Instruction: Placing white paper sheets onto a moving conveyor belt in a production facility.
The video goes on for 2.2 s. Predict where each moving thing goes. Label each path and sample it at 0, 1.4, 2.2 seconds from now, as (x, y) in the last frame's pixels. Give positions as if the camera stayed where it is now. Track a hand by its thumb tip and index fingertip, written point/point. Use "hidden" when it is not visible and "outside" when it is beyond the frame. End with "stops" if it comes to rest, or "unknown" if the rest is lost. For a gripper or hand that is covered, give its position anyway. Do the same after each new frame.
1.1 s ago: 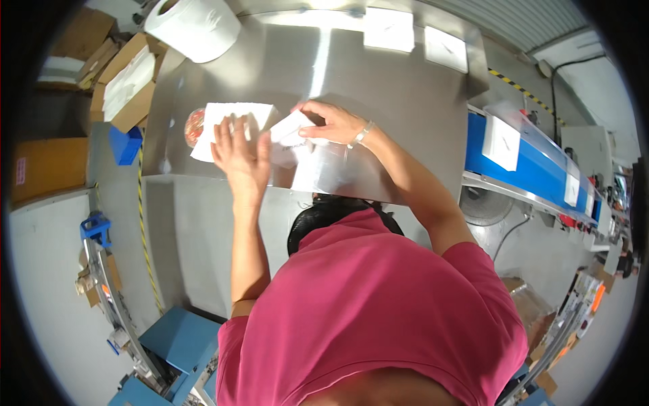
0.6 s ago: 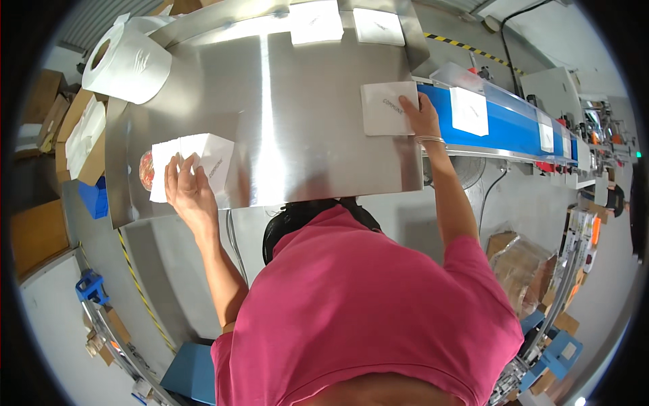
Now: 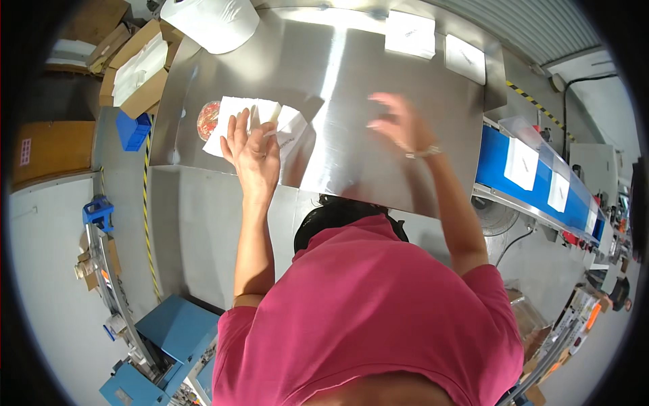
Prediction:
white paper sheet: (290, 125) (284, 115) (514, 163)
left hand: (271, 141)/(272, 127) (271, 133)/(260, 118) (254, 133)/(256, 118)
right hand: (378, 125)/(381, 99) (295, 128)/(285, 106) (474, 127)/(492, 116)

